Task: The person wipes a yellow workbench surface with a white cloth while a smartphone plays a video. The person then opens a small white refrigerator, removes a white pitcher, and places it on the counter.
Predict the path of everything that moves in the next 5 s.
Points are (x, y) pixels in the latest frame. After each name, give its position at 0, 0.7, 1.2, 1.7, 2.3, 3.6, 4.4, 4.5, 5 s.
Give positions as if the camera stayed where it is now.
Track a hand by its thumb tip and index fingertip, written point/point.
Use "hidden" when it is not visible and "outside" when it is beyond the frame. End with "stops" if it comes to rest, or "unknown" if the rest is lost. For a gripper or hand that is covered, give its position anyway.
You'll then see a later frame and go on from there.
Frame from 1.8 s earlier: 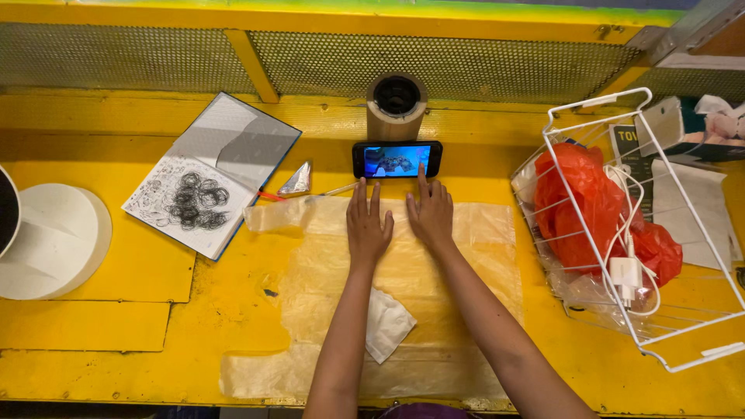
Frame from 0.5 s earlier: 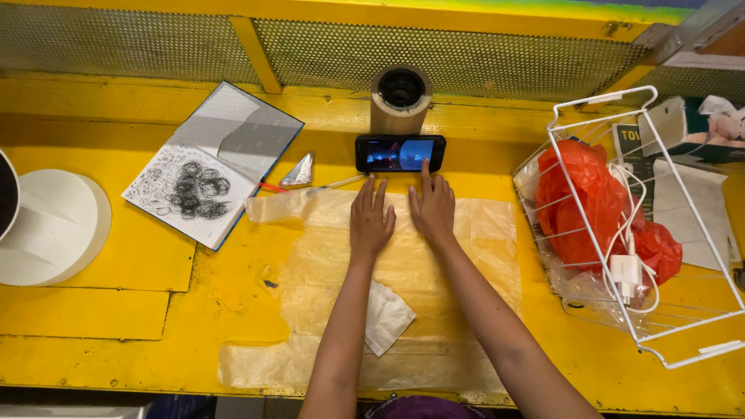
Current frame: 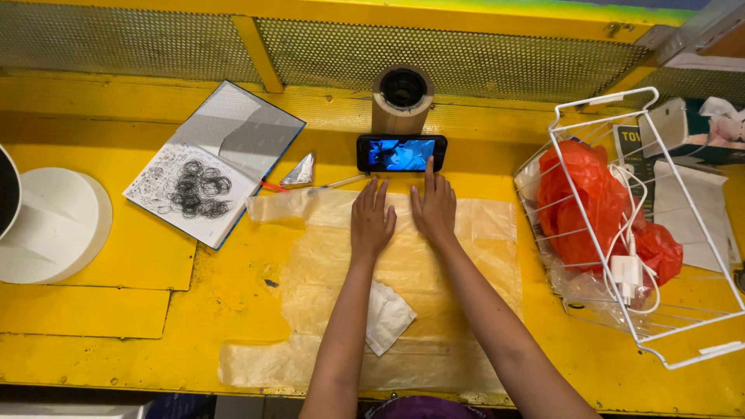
white wiping cloth: (388, 317) (388, 317) (388, 317) (388, 317) (388, 317) (382, 307) (378, 335) (370, 336) (333, 337)
left hand: (392, 208)/(384, 180) (391, 207)/(383, 180) (390, 206)/(383, 183) (390, 207)/(384, 184) (390, 207)/(384, 186) (337, 350)/(336, 317) (343, 351)/(330, 308) (340, 350)/(325, 310) (314, 349)/(298, 315)
right hand: (412, 188)/(431, 157) (411, 188)/(430, 157) (412, 187)/(427, 158) (412, 188)/(426, 160) (412, 187)/(425, 158) (364, 334)/(375, 308) (386, 365)/(368, 338) (382, 368)/(359, 344) (335, 359)/(312, 343)

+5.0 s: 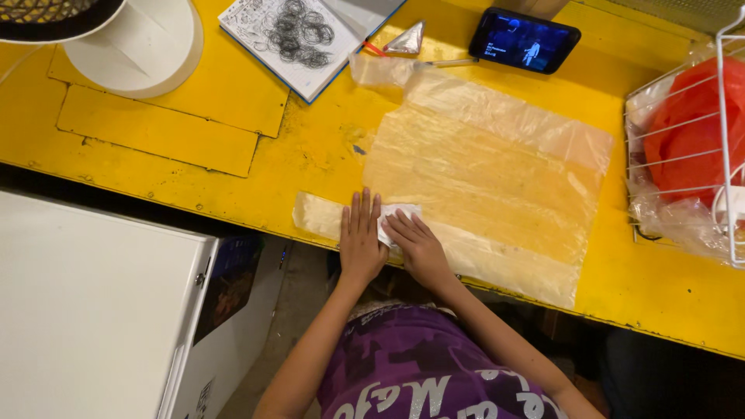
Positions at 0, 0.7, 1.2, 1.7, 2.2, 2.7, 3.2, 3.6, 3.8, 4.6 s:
white wiping cloth: (399, 225) (488, 240) (474, 231) (551, 252) (501, 238) (569, 246) (492, 181) (520, 183) (534, 184) (553, 188)
left hand: (382, 231)/(375, 194) (396, 233)/(383, 195) (460, 241)/(460, 203) (465, 242)/(465, 205) (469, 236)/(473, 202) (471, 239)/(483, 209) (471, 187)/(472, 158) (465, 185)/(466, 154) stops
right hand: (402, 243)/(384, 223) (495, 261)/(486, 234) (469, 251)/(465, 224) (547, 273)/(549, 243) (504, 263)/(499, 235) (561, 270)/(564, 239) (489, 205)/(488, 177) (518, 208)/(517, 178) (527, 209)/(529, 180) (542, 212)/(545, 184)

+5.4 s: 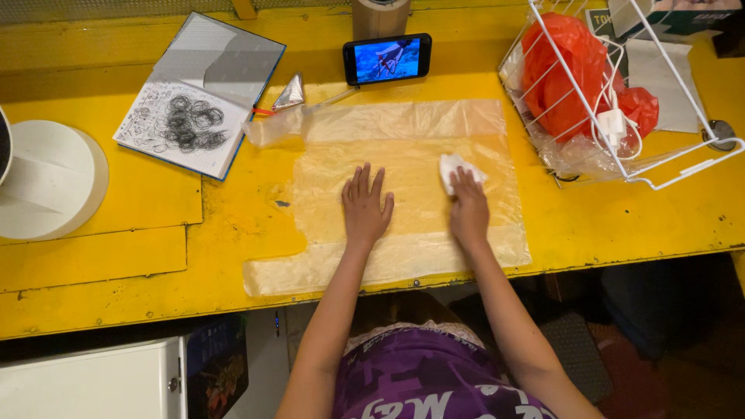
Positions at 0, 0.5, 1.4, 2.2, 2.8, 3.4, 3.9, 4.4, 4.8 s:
white wiping cloth: (461, 173) (480, 189) (373, 213) (474, 187) (399, 232) (482, 180) (468, 219) (426, 238) (402, 254)
translucent plastic bag: (404, 193) (404, 193) (404, 193) (404, 193) (404, 193) (409, 174) (415, 165) stops
left hand: (390, 194)/(380, 169) (390, 195)/(380, 169) (355, 223)/(341, 198) (358, 222)/(341, 196) (360, 221)/(342, 194) (379, 225)/(372, 195) (396, 254)/(396, 247) (390, 257)/(390, 249) (390, 233)/(392, 229)
right hand: (461, 199)/(452, 174) (490, 204)/(488, 184) (368, 241)/(362, 216) (469, 213)/(464, 186) (414, 251)/(400, 226) (483, 201)/(474, 177) (476, 243)/(469, 217) (445, 257)/(428, 237) (414, 269)/(395, 254)

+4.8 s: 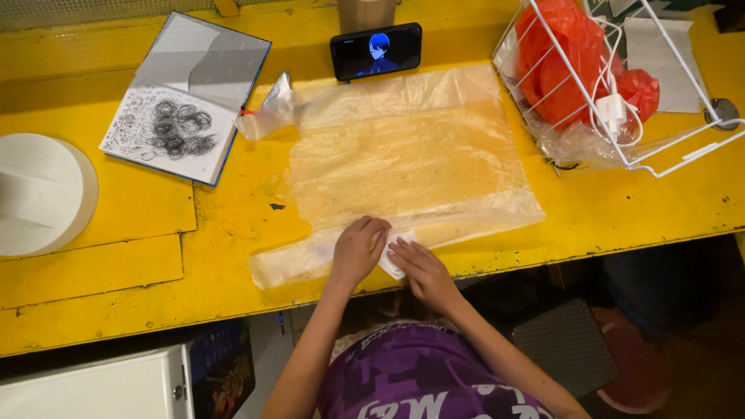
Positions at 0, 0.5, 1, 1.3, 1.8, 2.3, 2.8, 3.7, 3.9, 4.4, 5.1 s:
white wiping cloth: (398, 253) (405, 232) (445, 210) (508, 202) (401, 227) (508, 206) (405, 223) (354, 235) (389, 225) (498, 216) (402, 224)
left hand: (386, 232)/(387, 228) (389, 266)/(387, 247) (391, 254)/(371, 232) (391, 253)/(371, 226) (387, 253)/(371, 230) (387, 254)/(372, 230) (386, 254)/(370, 230) (341, 263)/(321, 244) (335, 264)/(314, 242) (353, 270)/(323, 246) (380, 235)/(366, 204)
right hand: (411, 267)/(391, 253) (410, 254)/(399, 240) (445, 232)/(441, 222) (495, 215)/(495, 207) (404, 250)/(401, 243) (499, 217)/(497, 197) (409, 245)/(401, 228) (360, 256)/(353, 244) (392, 249)/(385, 238) (500, 232)/(494, 227) (398, 246)/(394, 220)

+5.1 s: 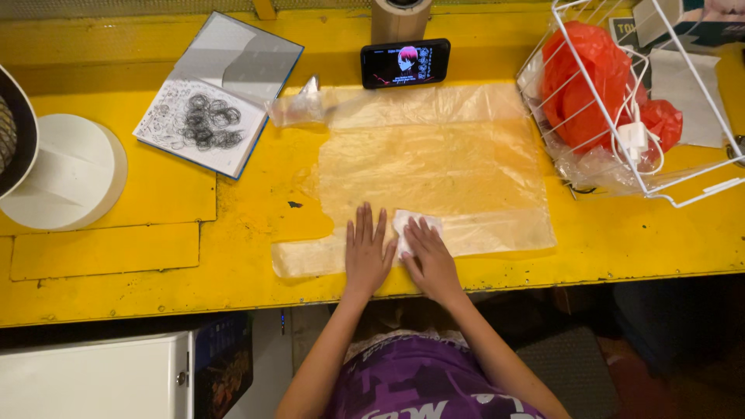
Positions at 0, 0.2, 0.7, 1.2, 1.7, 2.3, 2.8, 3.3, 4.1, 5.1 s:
white wiping cloth: (416, 230) (480, 214) (501, 208) (495, 214) (494, 216) (458, 215) (478, 201) (422, 214) (457, 236) (452, 213)
translucent plastic bag: (428, 175) (420, 177) (420, 177) (420, 177) (420, 177) (420, 177) (420, 177) (420, 177) (394, 206) (384, 213)
left hand: (393, 239)/(381, 208) (393, 241)/(380, 210) (393, 241)/(381, 209) (383, 243)/(371, 212) (381, 243)/(369, 212) (379, 243)/(368, 212) (378, 244)/(367, 213) (377, 245)/(364, 214) (365, 262)/(350, 242) (386, 256)/(371, 224)
right hand: (410, 251)/(408, 225) (463, 232)/(472, 208) (488, 226)/(491, 202) (486, 241)/(483, 209) (481, 238)/(480, 209) (452, 238)/(446, 210) (464, 222)/(468, 196) (419, 235)/(411, 208) (465, 257)/(451, 233) (435, 234)/(440, 207)

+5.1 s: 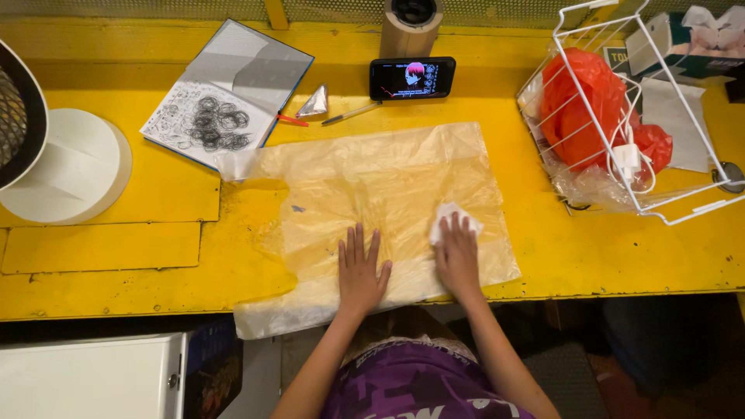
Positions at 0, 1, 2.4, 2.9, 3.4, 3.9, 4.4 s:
white wiping cloth: (454, 223) (416, 223) (466, 227) (405, 223) (467, 217) (416, 209) (458, 216)
left hand: (389, 262)/(376, 230) (368, 241)/(350, 214) (376, 236)/(360, 205) (390, 235)/(383, 207) stops
right hand: (437, 243)/(443, 218) (403, 244)/(406, 217) (457, 248)/(455, 221) (407, 243)/(392, 218) (459, 238)/(456, 210) (414, 229)/(405, 204) (449, 235)/(446, 211)

